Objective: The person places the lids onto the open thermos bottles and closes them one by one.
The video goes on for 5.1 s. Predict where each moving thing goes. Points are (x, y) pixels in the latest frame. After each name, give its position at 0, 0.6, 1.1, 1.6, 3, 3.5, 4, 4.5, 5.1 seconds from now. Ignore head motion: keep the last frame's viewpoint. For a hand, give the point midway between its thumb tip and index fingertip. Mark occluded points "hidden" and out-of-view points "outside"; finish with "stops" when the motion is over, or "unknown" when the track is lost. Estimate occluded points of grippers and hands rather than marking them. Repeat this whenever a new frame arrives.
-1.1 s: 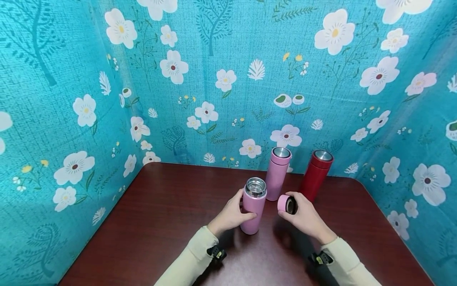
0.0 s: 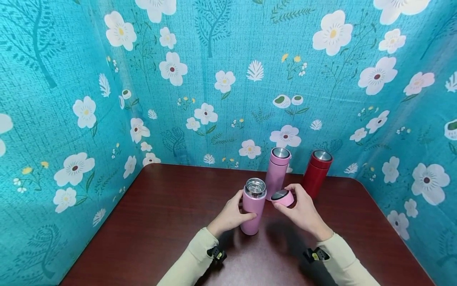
pink thermos lid with steel top: (283, 199) (279, 194) (278, 190) (278, 187) (265, 182) (256, 183) stops
right hand: (284, 197) (282, 194) (281, 191) (281, 187) (269, 184) (261, 185) stops

